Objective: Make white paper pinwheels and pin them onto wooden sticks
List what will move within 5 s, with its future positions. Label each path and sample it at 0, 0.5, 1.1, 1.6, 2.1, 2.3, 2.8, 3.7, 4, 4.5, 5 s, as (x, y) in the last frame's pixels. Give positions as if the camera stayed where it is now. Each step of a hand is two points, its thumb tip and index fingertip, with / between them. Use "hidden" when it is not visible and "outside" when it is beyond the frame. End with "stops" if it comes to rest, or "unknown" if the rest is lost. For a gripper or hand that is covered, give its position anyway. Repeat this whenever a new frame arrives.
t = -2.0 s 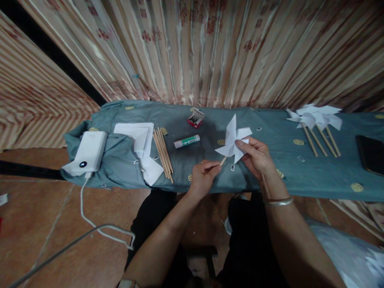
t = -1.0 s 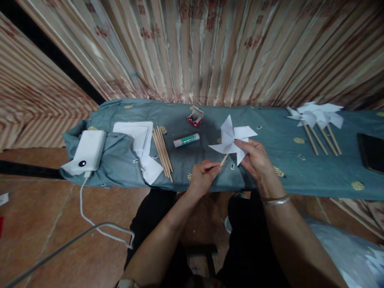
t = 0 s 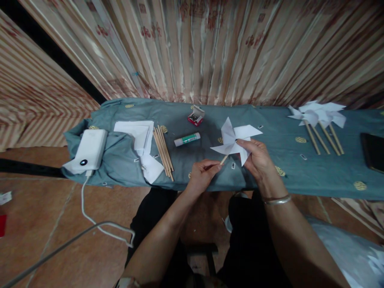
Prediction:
white paper pinwheel on a wooden stick: (232, 144) (232, 145) (229, 147) (227, 143) (224, 138) (223, 138) (222, 137) (247, 115) (254, 117) (236, 130) (236, 132)
left hand: (223, 166)/(224, 165) (233, 171)/(231, 170) (236, 174)/(232, 173) (227, 168)/(225, 167) (224, 165)/(222, 162) (224, 164)/(221, 161) (224, 163)/(221, 161) (254, 144)/(251, 142) (248, 145)/(245, 144) (231, 154)/(229, 152) (231, 157)/(230, 154)
right hand: (235, 141)/(235, 140) (232, 142)/(233, 141) (227, 145)/(229, 143) (238, 137)/(236, 139) (237, 142)/(238, 143) (236, 143)/(237, 144) (227, 147)/(227, 149) (278, 126)/(271, 132) (283, 120)/(275, 124) (259, 129)/(255, 131) (253, 133)/(252, 136)

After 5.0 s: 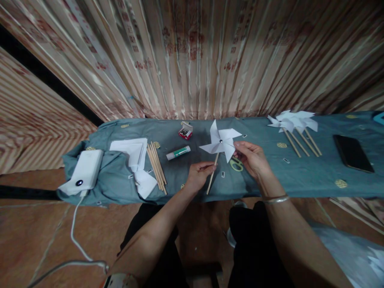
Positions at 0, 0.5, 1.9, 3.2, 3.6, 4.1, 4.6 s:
left hand: (218, 167)/(218, 164) (218, 164)/(216, 162) (214, 163)/(214, 161) (215, 167)/(213, 152) (214, 168)/(211, 151) (214, 168)/(211, 154) (218, 174)/(220, 170)
right hand: (233, 145)/(234, 147) (228, 147)/(229, 148) (226, 147)/(228, 148) (225, 148)/(228, 149) (224, 148)/(227, 149) (223, 148)/(224, 150) (238, 140)/(238, 141)

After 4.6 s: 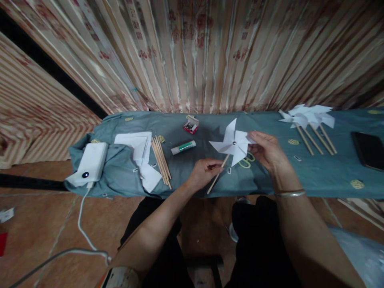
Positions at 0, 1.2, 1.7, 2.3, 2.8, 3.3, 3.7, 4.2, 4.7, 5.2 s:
white paper pinwheel on a wooden stick: (232, 146) (235, 153) (232, 153) (227, 143) (226, 142) (223, 140) (220, 137) (218, 135) stops
left hand: (224, 170)/(226, 166) (228, 176)/(230, 172) (227, 174)/(229, 171) (223, 168)/(224, 163) (222, 166)/(222, 163) (220, 164)/(220, 160) (218, 161)/(218, 158) (217, 159)/(217, 156) (219, 159)/(217, 157) (222, 160)/(218, 158)
right hand: (248, 135)/(247, 136) (237, 148)/(235, 142) (235, 147)/(237, 145) (236, 147)/(235, 140) (232, 148)/(234, 141) (239, 137)/(236, 141) (235, 140)/(236, 143) (229, 146)/(228, 147) (224, 150)/(224, 151) (220, 151)/(221, 152)

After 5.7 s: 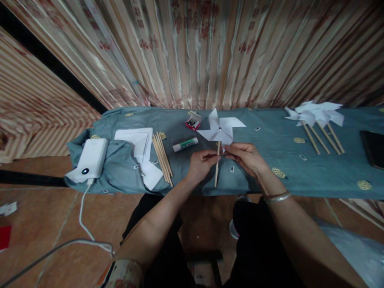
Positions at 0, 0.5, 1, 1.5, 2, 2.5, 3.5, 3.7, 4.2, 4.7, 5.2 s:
white paper pinwheel on a wooden stick: (220, 132) (221, 132) (226, 132) (230, 134) (230, 134) (236, 138) (236, 143) (235, 143) (232, 140) (232, 139) (228, 135)
left hand: (222, 158)/(220, 155) (224, 158)/(221, 156) (228, 162)/(225, 158) (225, 164)/(225, 162) (224, 164)/(224, 162) (231, 172)/(227, 169) (231, 177)/(227, 174) (231, 176)/(226, 173) (230, 174)/(225, 171) (229, 172)/(225, 169) (224, 165)/(223, 163)
right hand: (225, 149)/(224, 148) (224, 149)/(224, 151) (223, 149)/(221, 148) (249, 129)/(243, 133) (241, 137)/(243, 136) (272, 121)/(242, 134) (245, 140)/(244, 134) (242, 141)/(242, 135) (239, 144)/(238, 133) (238, 141)/(237, 133) (244, 132)/(246, 133)

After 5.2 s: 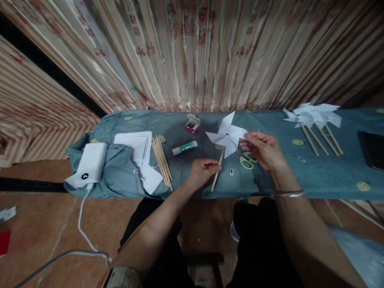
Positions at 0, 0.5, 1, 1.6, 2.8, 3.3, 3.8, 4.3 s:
white paper pinwheel on a wooden stick: (227, 138) (227, 136) (227, 136) (227, 135) (227, 133) (224, 132) (222, 132) (230, 137)
right hand: (243, 136)/(245, 136) (236, 140)/(239, 139) (234, 141)/(238, 139) (229, 144)/(232, 142) (239, 137)/(239, 139) (232, 138)/(232, 141) (231, 137)/(230, 141) (259, 124)/(254, 132)

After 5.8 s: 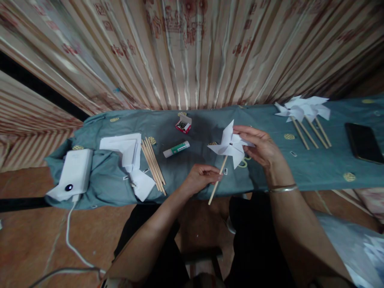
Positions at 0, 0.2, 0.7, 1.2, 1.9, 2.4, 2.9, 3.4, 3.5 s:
white paper pinwheel on a wooden stick: (230, 146) (229, 147) (229, 148) (229, 150) (229, 147) (224, 139) (220, 135) stops
left hand: (226, 179)/(223, 177) (227, 180)/(223, 176) (228, 181)/(223, 177) (228, 181)/(223, 177) (227, 179)/(223, 176) (225, 172)/(220, 169) (222, 168)/(217, 164) stops
right hand: (237, 136)/(235, 129) (235, 137)/(233, 128) (235, 141)/(235, 137) (235, 141)/(235, 139) (238, 135)/(235, 129) (240, 133)/(241, 132) (236, 135)/(239, 137) (232, 138)/(236, 140) (232, 138)/(235, 140)

